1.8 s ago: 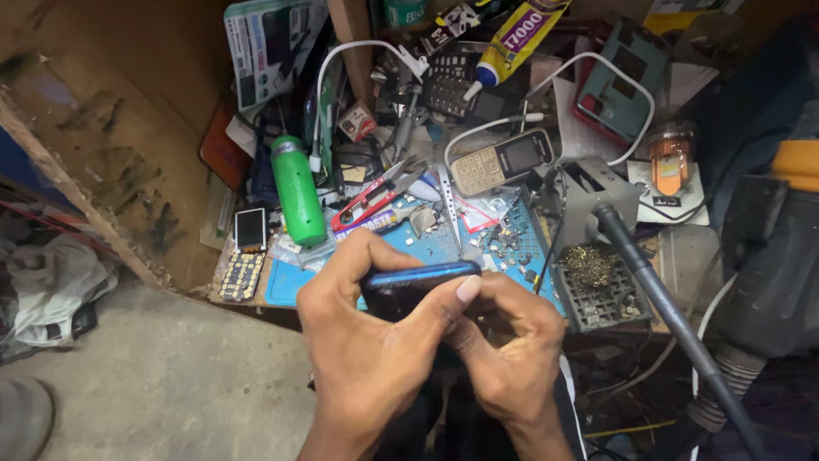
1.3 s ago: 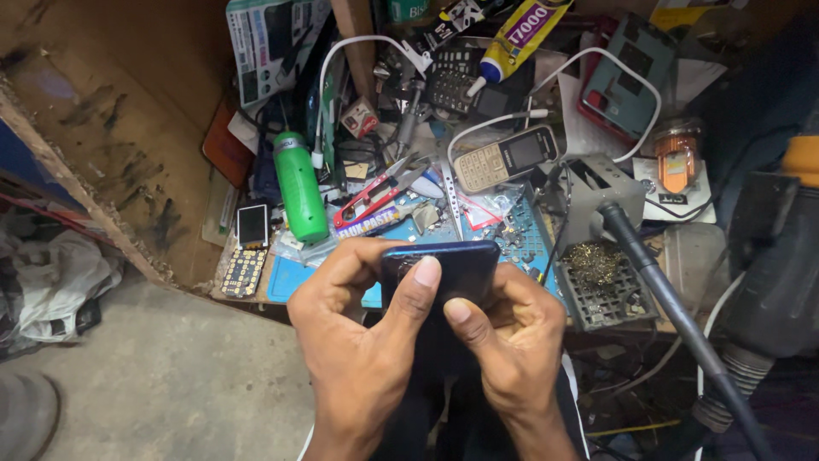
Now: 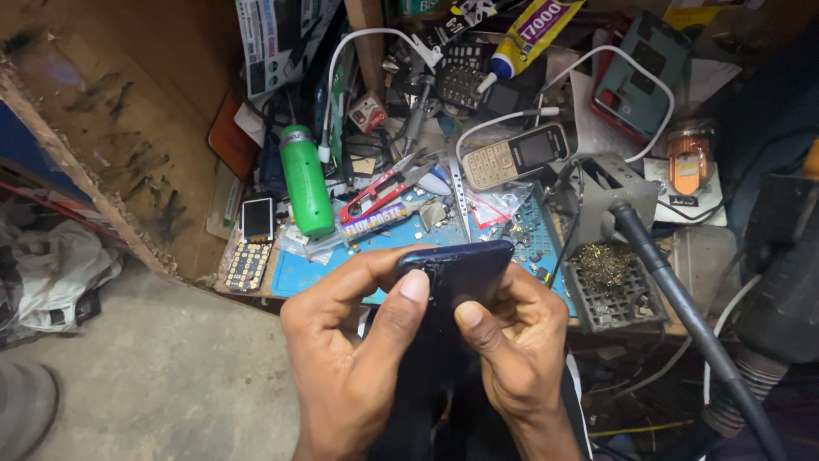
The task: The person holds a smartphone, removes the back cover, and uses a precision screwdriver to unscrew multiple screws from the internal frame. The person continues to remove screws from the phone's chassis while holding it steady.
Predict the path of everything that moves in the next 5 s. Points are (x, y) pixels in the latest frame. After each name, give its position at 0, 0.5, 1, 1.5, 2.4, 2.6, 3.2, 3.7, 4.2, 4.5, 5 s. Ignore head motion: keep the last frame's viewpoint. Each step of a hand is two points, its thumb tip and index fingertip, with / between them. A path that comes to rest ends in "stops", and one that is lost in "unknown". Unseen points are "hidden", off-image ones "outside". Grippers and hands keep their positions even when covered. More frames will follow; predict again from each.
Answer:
dark blue smartphone: (442, 318) (443, 313) (443, 317) (448, 318) (447, 317) (450, 317) (457, 310) (460, 307) (427, 301) (423, 266) (459, 246)
left hand: (416, 285)/(429, 260) (429, 280)/(428, 261) (453, 292)/(435, 243) (444, 308)/(419, 208) (452, 294)/(416, 206) (441, 287)/(410, 203) (378, 277)/(372, 254) (377, 269)/(376, 228) (406, 288)/(400, 272) (396, 241)/(392, 227) (402, 288)/(376, 251)
right hand: (462, 307)/(457, 282) (462, 309)/(457, 284) (465, 308)/(460, 287) (469, 302)/(464, 276) (470, 298)/(468, 280) (469, 296)/(470, 280) (479, 290)/(482, 280) (483, 281)/(485, 275) (469, 283)/(448, 254) (432, 302)/(414, 282) (458, 287)/(448, 269)

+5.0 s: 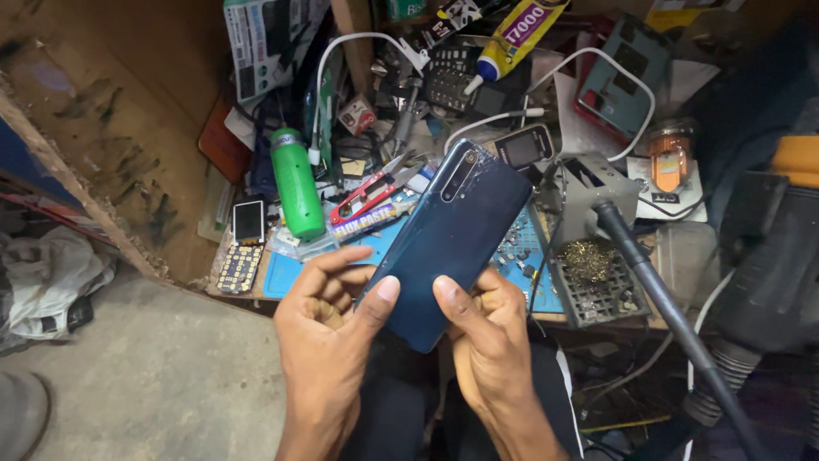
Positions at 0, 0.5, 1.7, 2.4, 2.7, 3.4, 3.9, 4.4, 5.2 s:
dark blue smartphone: (447, 246) (445, 258) (457, 260) (458, 257) (460, 257) (453, 260) (440, 269) (440, 265) (448, 266)
left hand: (391, 289)/(365, 253) (379, 287)/(326, 247) (372, 288)/(380, 280) (375, 292)/(377, 271) (389, 299)/(384, 269) (381, 309)/(387, 293) (373, 316)/(376, 302) (345, 309)/(369, 281) (399, 298)/(348, 264)
right hand: (445, 286)/(436, 269) (430, 308)/(418, 274) (439, 294)/(430, 273) (438, 293)/(429, 266) (443, 292)/(435, 262) (436, 299)/(430, 273) (425, 307)/(420, 280) (431, 298)/(427, 275) (428, 306)/(418, 274)

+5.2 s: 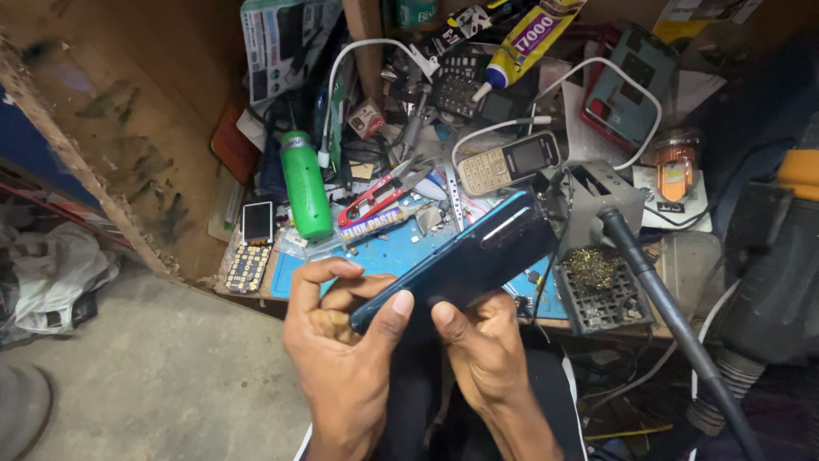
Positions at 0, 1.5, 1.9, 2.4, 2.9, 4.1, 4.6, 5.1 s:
dark blue smartphone: (457, 266) (402, 281) (344, 307) (382, 307) (376, 303) (379, 311) (391, 315) (392, 317)
left hand: (408, 298)/(358, 263) (326, 285)/(321, 256) (329, 271)/(325, 249) (385, 273)/(346, 229) (399, 273)/(347, 253) (399, 285)/(352, 269) (393, 290)/(349, 252) (383, 277)/(356, 273)
right hand: (436, 306)/(426, 274) (451, 313)/(442, 252) (413, 356)/(377, 306) (400, 338)/(392, 302) (398, 339)/(395, 309) (398, 339)/(402, 318) (407, 338)/(403, 314) (407, 338)/(401, 310)

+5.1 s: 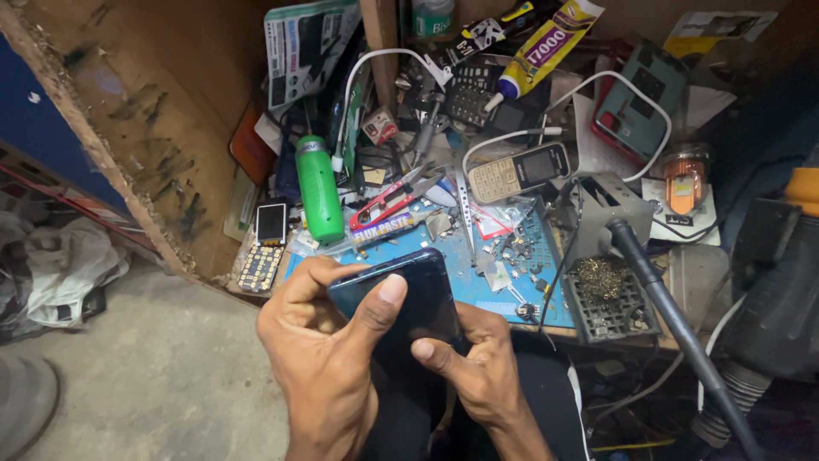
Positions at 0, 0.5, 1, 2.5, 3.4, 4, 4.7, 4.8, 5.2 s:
dark blue smartphone: (402, 323) (413, 315) (412, 318) (419, 303) (430, 295) (439, 289) (407, 305) (403, 307) (395, 310)
left hand: (396, 284)/(371, 279) (384, 282)/(374, 261) (381, 282)/(370, 283) (394, 270)/(383, 231) (411, 290)/(378, 220) (201, 278)/(345, 190) (411, 268)/(334, 211) (425, 281)/(323, 213) (417, 269)/(324, 222)
right hand: (415, 344)/(410, 316) (426, 338)/(417, 306) (425, 337)/(418, 313) (435, 330)/(419, 299) (446, 324)/(428, 296) (452, 318)/(434, 285) (420, 336)/(414, 307) (418, 337)/(415, 307) (413, 343)/(410, 320)

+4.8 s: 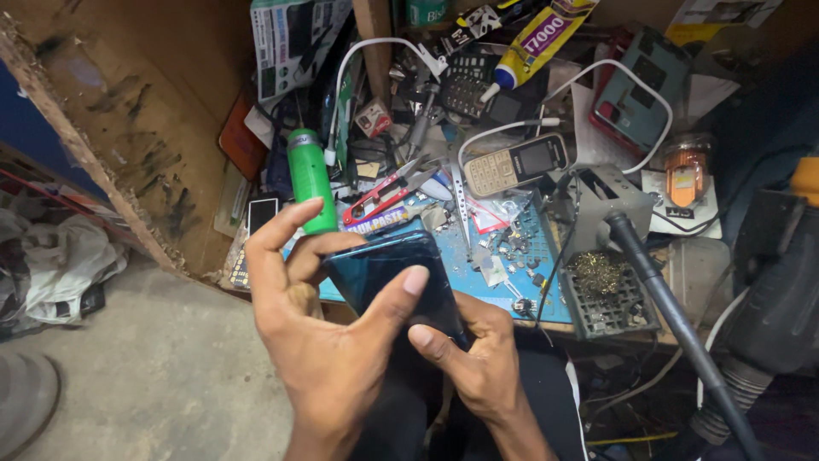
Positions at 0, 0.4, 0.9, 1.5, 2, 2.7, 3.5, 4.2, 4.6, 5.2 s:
dark blue smartphone: (399, 302) (391, 305) (390, 315) (408, 352) (409, 287) (400, 285) (417, 303) (407, 289) (424, 290) (422, 296)
left hand: (420, 275)/(313, 205) (413, 263)/(315, 215) (295, 259)/(369, 251) (384, 317)/(400, 293) (368, 284)/(367, 251) (408, 273)/(394, 256) (419, 297)/(404, 268) (375, 247)/(366, 242) (395, 289)/(389, 260) (403, 309)/(396, 308)
right hand: (415, 332)/(412, 301) (410, 338)/(407, 314) (440, 350)/(429, 306) (432, 349)/(416, 304) (428, 308)/(434, 298) (429, 314)/(445, 313) (430, 323)/(444, 312) (429, 316)/(426, 298) (443, 308)/(436, 301) (441, 309)/(434, 303)

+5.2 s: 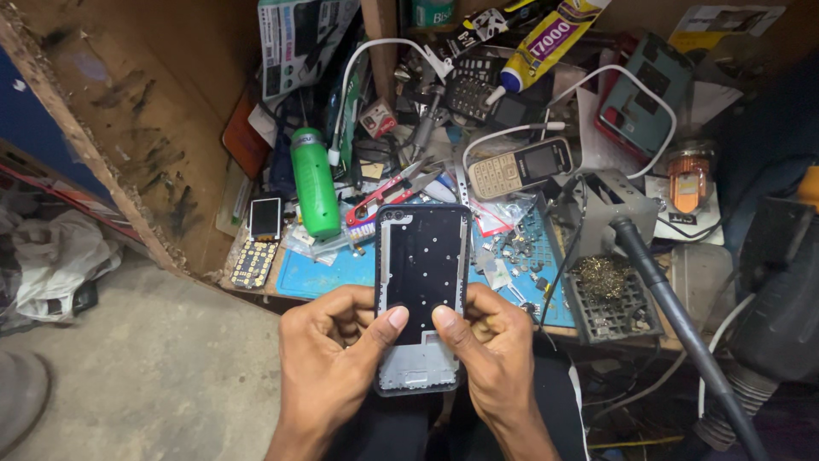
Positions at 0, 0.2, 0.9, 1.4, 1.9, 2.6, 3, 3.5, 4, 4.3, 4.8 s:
dark blue smartphone: (421, 300) (421, 300) (400, 295) (414, 282) (423, 273) (414, 272) (416, 272) (404, 279) (325, 328) (316, 331) (321, 340)
left hand: (403, 313)/(395, 312) (401, 313)/(395, 313) (378, 303)/(376, 299) (388, 308)/(382, 271) (395, 336)/(394, 330) (386, 330)/(385, 331) (389, 330)/(386, 334) (373, 336)/(379, 318) (252, 308)/(348, 282) (249, 316)/(325, 278) (255, 325)/(327, 288)
right hand: (440, 313)/(434, 307) (440, 314)/(433, 308) (442, 328)/(410, 315) (436, 324)/(419, 313) (444, 319)/(425, 303) (414, 342)/(414, 294) (416, 342)/(414, 298) (411, 351)/(406, 299) (415, 351)/(393, 310) (449, 341)/(441, 294) (473, 350)/(459, 301)

